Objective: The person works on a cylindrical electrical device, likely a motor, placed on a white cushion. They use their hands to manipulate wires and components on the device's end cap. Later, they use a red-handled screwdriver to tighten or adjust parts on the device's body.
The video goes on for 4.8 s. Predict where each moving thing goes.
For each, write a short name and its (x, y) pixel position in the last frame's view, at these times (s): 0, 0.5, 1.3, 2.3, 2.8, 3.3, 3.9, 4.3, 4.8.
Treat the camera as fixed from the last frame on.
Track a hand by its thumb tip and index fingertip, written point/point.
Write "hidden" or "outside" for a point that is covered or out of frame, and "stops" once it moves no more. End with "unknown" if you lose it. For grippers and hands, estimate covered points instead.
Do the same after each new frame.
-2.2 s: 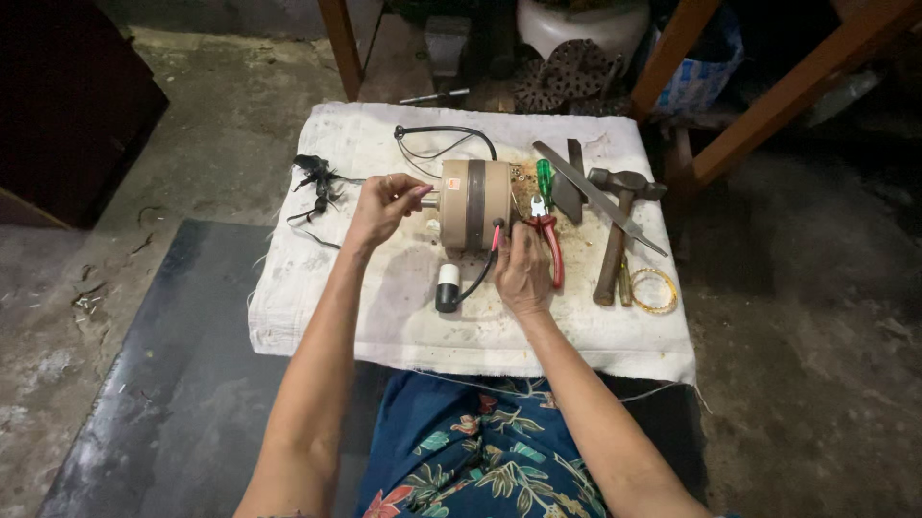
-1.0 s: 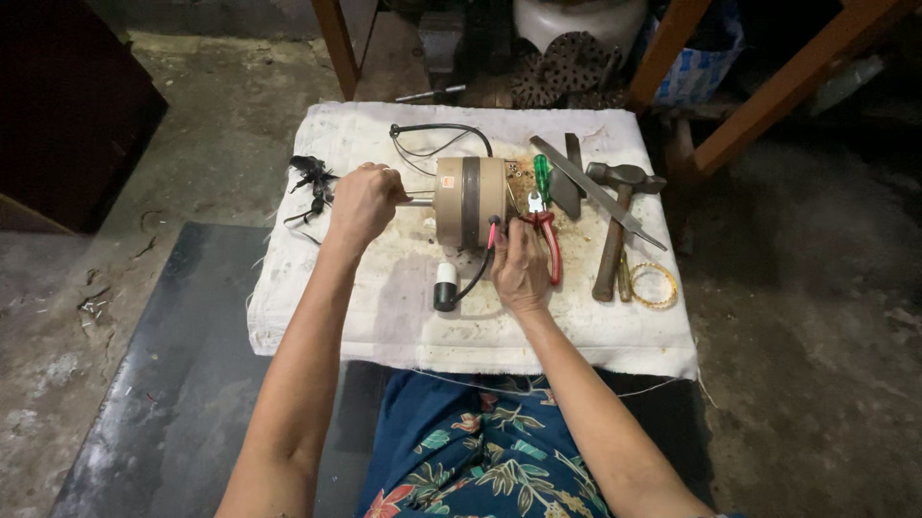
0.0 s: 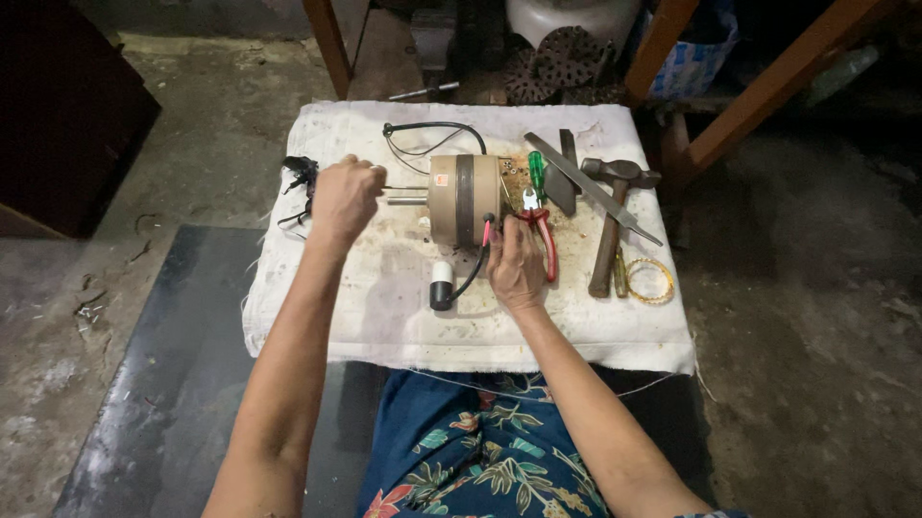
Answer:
red-handled pliers: (537, 227) (537, 227) (537, 227) (537, 213) (522, 208) (525, 209) (524, 213) (530, 211) (514, 210)
long thin metal bolt: (405, 187) (513, 144) hidden hidden hidden hidden hidden hidden hidden
left hand: (375, 183)/(375, 186) (515, 187)/(510, 152) (515, 176)/(506, 139) (501, 206)/(421, 162) (505, 206)/(423, 163) (505, 207)/(412, 161) (503, 221)/(407, 147) (501, 220)/(398, 154) (504, 220)/(402, 156)
right hand: (495, 228)/(504, 220) (493, 233)/(506, 212) (497, 233)/(506, 224) (531, 215)/(544, 203) (522, 211)/(524, 190) (526, 213)/(528, 196) (527, 209)/(527, 192) (533, 210)/(532, 196) (516, 216)/(518, 196)

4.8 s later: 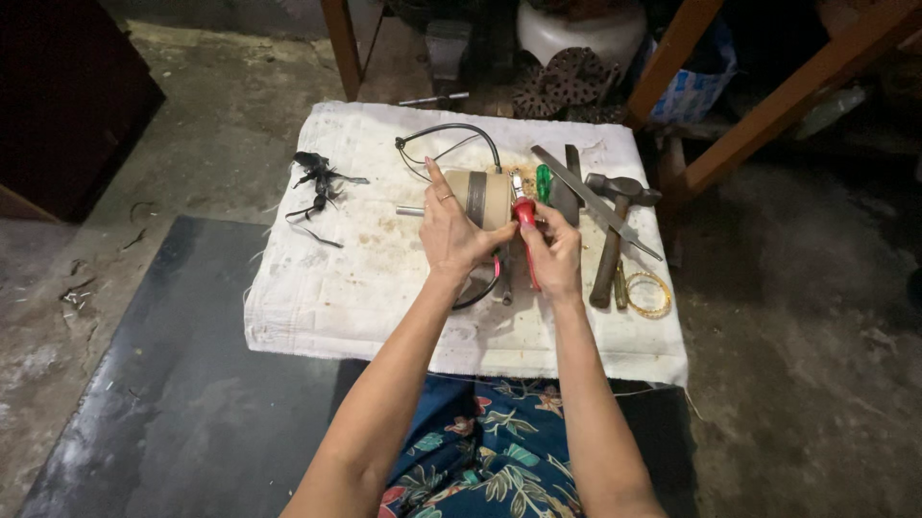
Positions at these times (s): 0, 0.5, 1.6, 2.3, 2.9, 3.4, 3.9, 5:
red-handled pliers: (524, 217) (524, 238) (552, 288) stops
long thin metal bolt: hidden (430, 172) (433, 166) (431, 163) (433, 165) (383, 152) (532, 149) (526, 194)
left hand: (514, 226)/(420, 159) (497, 204)/(401, 161) (423, 149)/(421, 170) (419, 149)/(412, 164) (407, 166)/(413, 170) (369, 157)/(368, 156) (508, 163)/(507, 166) (528, 187)/(470, 161)
right hand: (525, 223)/(528, 204) (526, 236)/(539, 231) (510, 224)/(516, 210) (509, 224)/(518, 214) stops

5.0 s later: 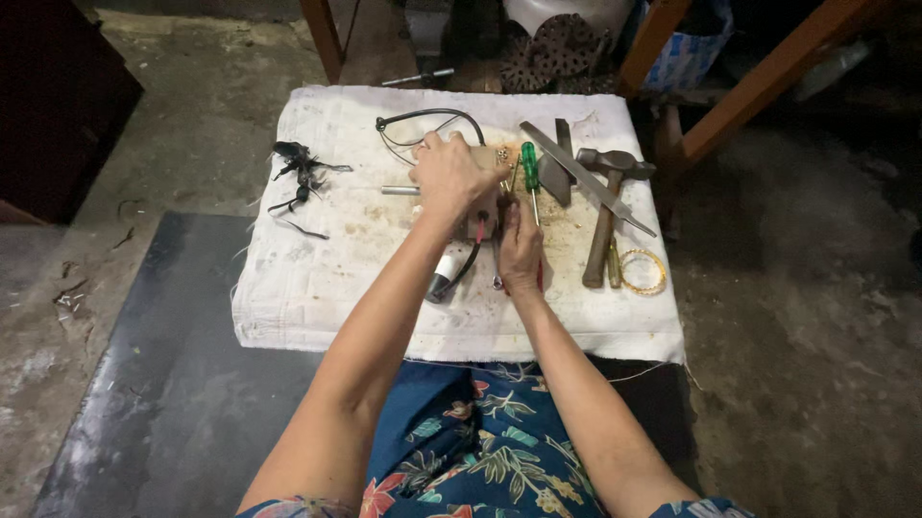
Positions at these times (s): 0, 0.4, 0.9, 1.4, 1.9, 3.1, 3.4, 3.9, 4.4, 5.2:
beige cylindrical electric motor: (465, 194) (462, 192) (455, 187) (446, 178) stops
red-handled pliers: (542, 273) (542, 273) (510, 231) (514, 233) (508, 208) (495, 207) (506, 206) (503, 206) (498, 210) (515, 200)
left hand: (514, 169)/(454, 145) (496, 160)/(449, 153) (462, 156)/(433, 147) (437, 142)/(418, 145) stops
right hand: (513, 206)/(507, 204) (529, 212)/(528, 195) (501, 233)/(522, 210) (499, 259)/(530, 229) (509, 225)/(519, 201) (495, 223)/(508, 201) (502, 220)/(520, 197) (500, 220)/(510, 203) (500, 222)/(511, 205) (511, 210)/(526, 193)

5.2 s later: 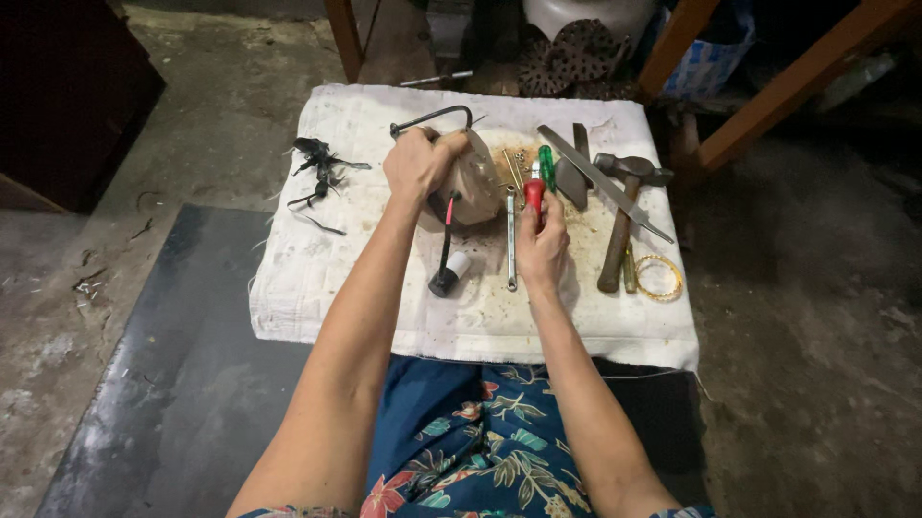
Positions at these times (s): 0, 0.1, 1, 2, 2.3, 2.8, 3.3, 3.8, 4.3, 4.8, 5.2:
beige cylindrical electric motor: (461, 178) (462, 177) (464, 180) (467, 182) (467, 179) (465, 182) (471, 195) (480, 191) stops
red-handled pliers: (534, 197) (544, 195) (542, 199) (543, 203) (520, 206) (526, 206) (523, 223) (537, 229) (559, 238) stops
left hand: (462, 140)/(441, 146) (464, 139)/(441, 145) (472, 144)/(446, 147) (472, 146)/(446, 146) (473, 146)/(447, 147) (475, 148)/(446, 151) (521, 161)/(469, 156) (448, 138)/(442, 120) (430, 204)/(428, 187) (436, 207)/(441, 197) (434, 207)/(441, 199)
right hand: (530, 207)/(545, 191) (537, 205)/(552, 190) (534, 210)/(550, 195) (534, 210)/(543, 201) (515, 212)/(521, 204) (524, 213)/(526, 205) (523, 240)/(538, 217) (513, 211)/(541, 174) (512, 203)/(511, 183) (533, 209)/(540, 181) (515, 223)/(535, 183)

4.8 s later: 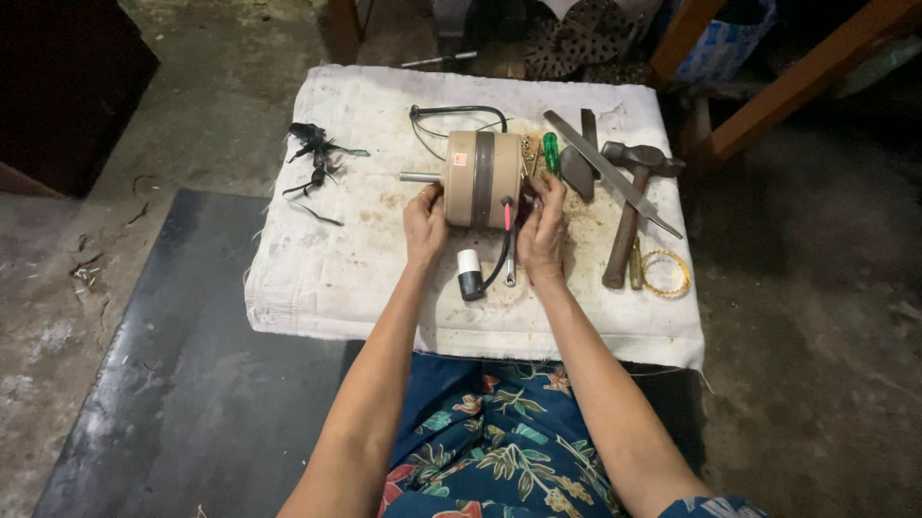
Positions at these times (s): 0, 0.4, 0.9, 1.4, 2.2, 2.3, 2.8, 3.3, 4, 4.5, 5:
beige cylindrical electric motor: (483, 180) (481, 180) (481, 180) (485, 184) (473, 187) (471, 189) (483, 172) (496, 160) (491, 153) (487, 151) (483, 149)
red-handled pliers: (571, 243) (571, 243) (571, 243) (571, 243) (571, 243) (571, 243) (571, 243) (571, 243) (568, 218) (541, 227) (533, 224)
left hand: (439, 198)/(444, 187) (437, 198)/(444, 189) (437, 188)/(443, 194) (430, 187)/(438, 210) (430, 193)/(435, 203) (430, 190)/(432, 210) (471, 163)/(442, 197) (534, 175)/(486, 105) (522, 140)/(478, 120) (524, 140)/(476, 120) (522, 137)/(472, 128)
right hand: (539, 200)/(547, 172) (521, 216)/(542, 174) (495, 227)/(529, 180) (507, 232)/(531, 170) (490, 225)/(517, 183) (491, 221)/(514, 183) (510, 173)/(506, 177) (541, 186)/(551, 179) (552, 225)/(564, 210) (529, 218)/(537, 207) (524, 229)/(547, 215)

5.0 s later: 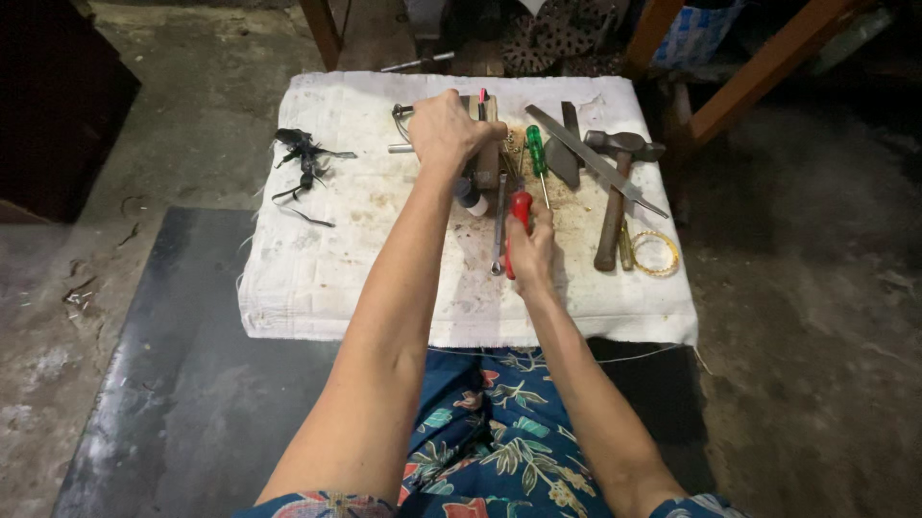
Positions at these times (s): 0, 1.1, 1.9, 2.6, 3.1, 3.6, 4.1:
red-handled pliers: (520, 216) (550, 253) stops
long thin metal bolt: hidden (428, 200) (428, 200) (419, 198) (400, 197) (486, 199) (531, 189)
left hand: (504, 131)/(454, 124) (429, 211)/(420, 174) (419, 205)/(418, 200) (390, 201)/(393, 200) (364, 206)/(364, 205) (481, 229)/(478, 225) (507, 237)/(506, 220)
right hand: (513, 223)/(535, 208) (496, 211)/(512, 196) (493, 215)/(508, 197) (495, 215)/(511, 197) (497, 214)/(512, 197) (521, 196)/(520, 182) (530, 187)/(522, 198)

